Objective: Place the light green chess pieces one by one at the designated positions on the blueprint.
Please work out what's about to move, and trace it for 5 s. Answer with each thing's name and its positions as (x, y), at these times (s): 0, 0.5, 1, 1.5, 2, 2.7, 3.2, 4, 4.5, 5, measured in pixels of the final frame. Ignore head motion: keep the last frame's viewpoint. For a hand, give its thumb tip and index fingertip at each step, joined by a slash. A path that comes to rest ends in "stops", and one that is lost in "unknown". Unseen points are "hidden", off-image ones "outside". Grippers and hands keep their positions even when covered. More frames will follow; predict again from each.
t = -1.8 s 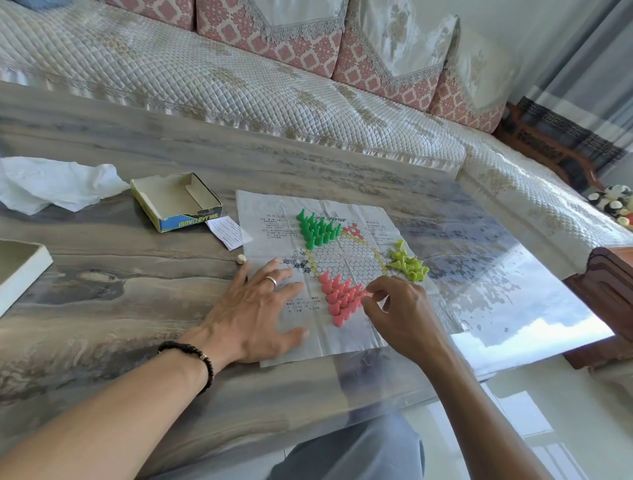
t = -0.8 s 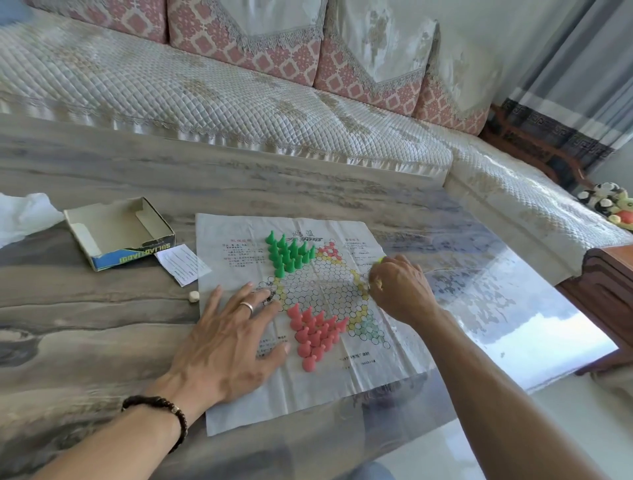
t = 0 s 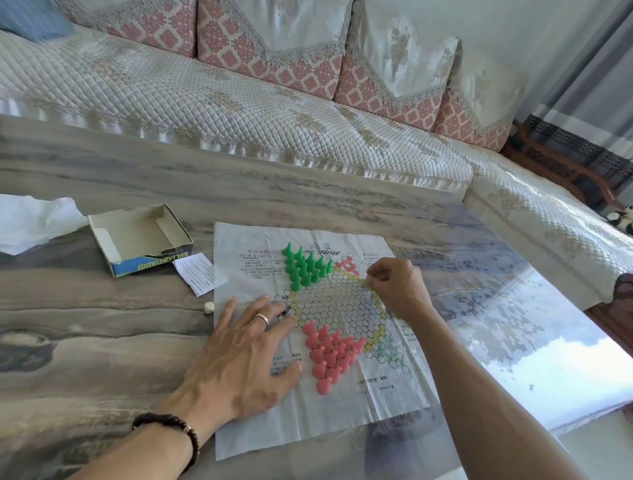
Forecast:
light green chess piece: hidden hidden hidden (397, 279) (371, 293) stops
right hand: (369, 281)/(367, 276) (404, 267)/(397, 261) (400, 297)/(397, 299) (401, 282)/(398, 278) (374, 291)/(376, 286) (412, 279)/(400, 283) (400, 288)/(388, 284) (380, 293)/(378, 288) (373, 298)/(377, 296) (414, 309)/(405, 304)

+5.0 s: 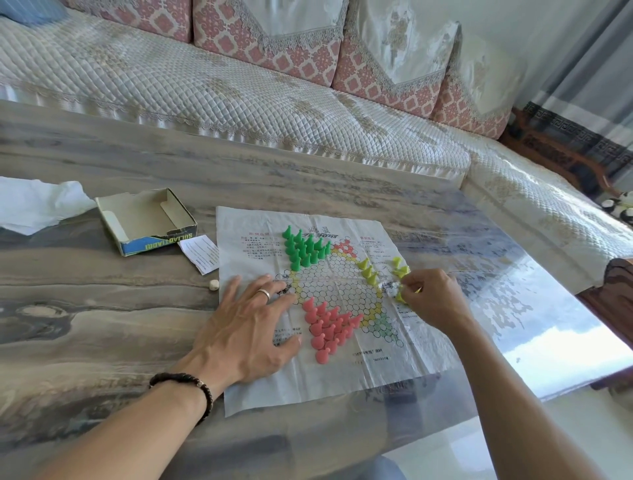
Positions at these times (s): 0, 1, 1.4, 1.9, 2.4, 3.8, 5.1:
light green chess piece: hidden hidden hidden (415, 303) (415, 304) (380, 299) (380, 299)
right hand: (409, 288)/(400, 283) (379, 288)/(377, 289) (375, 290)/(378, 289) (417, 301)/(416, 304) (410, 299)/(409, 304) (418, 285)/(412, 288) (394, 260)/(389, 264)

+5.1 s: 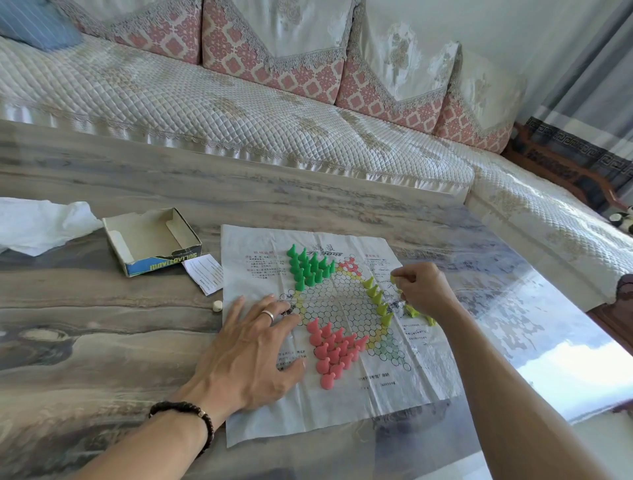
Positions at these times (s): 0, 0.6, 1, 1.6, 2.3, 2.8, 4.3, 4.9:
light green chess piece: (395, 280) (380, 288) stops
light green chess piece: hidden hidden hidden hidden hidden hidden (413, 302) (390, 303)
right hand: (400, 280)/(395, 283) (393, 285)/(382, 286) (394, 285)/(380, 272) (410, 310)/(408, 318) (395, 292)/(392, 293) (387, 292)/(386, 287) (422, 300)/(418, 300) (396, 298)/(392, 296)

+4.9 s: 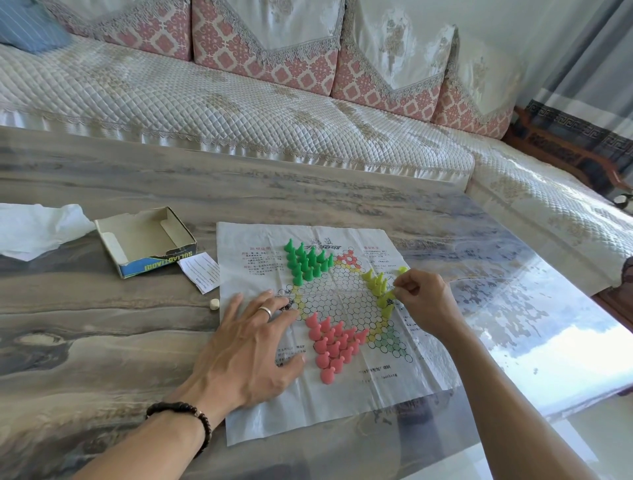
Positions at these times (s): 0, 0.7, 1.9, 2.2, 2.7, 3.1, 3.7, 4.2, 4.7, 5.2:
light green chess piece: hidden hidden hidden hidden (424, 309) (423, 309) (402, 277) (389, 283) stops
right hand: (397, 289)/(393, 287) (430, 284)/(421, 284) (405, 303)/(399, 307) (398, 303)/(393, 304) (433, 295)/(431, 301) (416, 308)/(420, 314) (411, 273)/(402, 273) (404, 274)/(392, 276) (403, 274)/(391, 267) (407, 277)/(412, 281)

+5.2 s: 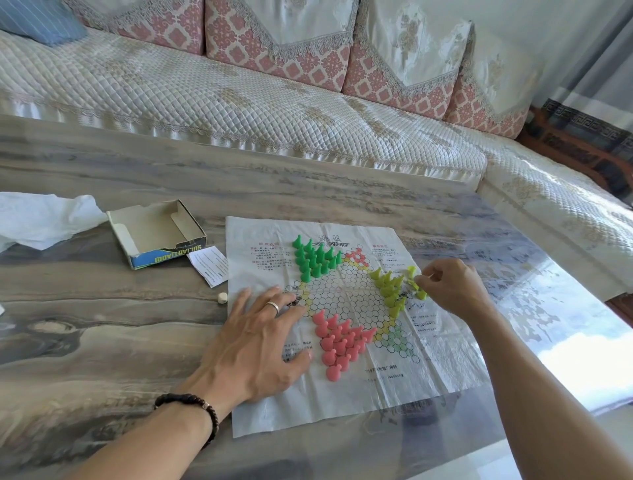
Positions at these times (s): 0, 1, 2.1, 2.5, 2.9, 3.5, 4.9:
light green chess piece: (416, 284) (407, 287) (402, 289) stops
light green chess piece: hidden hidden (421, 295) (421, 295) (410, 299) stops
right hand: (416, 277)/(421, 281) (410, 284)/(409, 283) (438, 281)/(429, 284) (432, 290)/(425, 294) (419, 294)/(413, 296) (422, 289)/(414, 288) (419, 280)/(413, 278)

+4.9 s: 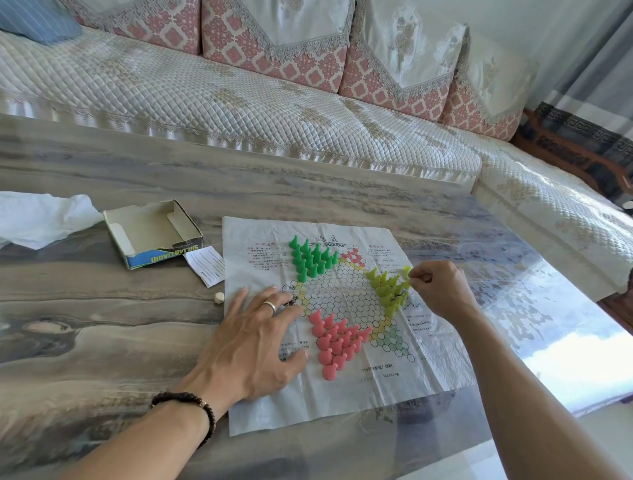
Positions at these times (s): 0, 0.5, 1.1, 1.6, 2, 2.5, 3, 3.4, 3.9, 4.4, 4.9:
light green chess piece: hidden hidden (422, 281) (427, 284) (417, 289) (407, 295) stops
light green chess piece: (405, 271) (405, 271) (405, 271) (405, 271) (405, 271) (405, 271) (405, 271) (405, 271) (418, 280) (415, 289) (411, 291)
left hand: (312, 345)/(306, 294) (312, 345)/(306, 295) (311, 346)/(305, 294) (311, 345)/(305, 295) (312, 345)/(305, 293) (311, 345)/(305, 294) (312, 345)/(305, 293) (312, 344)/(306, 293) (313, 346)/(305, 294) (312, 350)/(305, 297) (298, 355)/(306, 293)
right hand: (414, 280)/(408, 278) (411, 282)/(404, 276) (415, 281)/(413, 276) (423, 287)/(432, 280) (426, 288)/(416, 285) (417, 294)/(409, 289) (414, 298)/(413, 292) (414, 265)/(411, 264) (423, 268)/(416, 270) (421, 289)/(413, 287) (416, 292)/(410, 289)

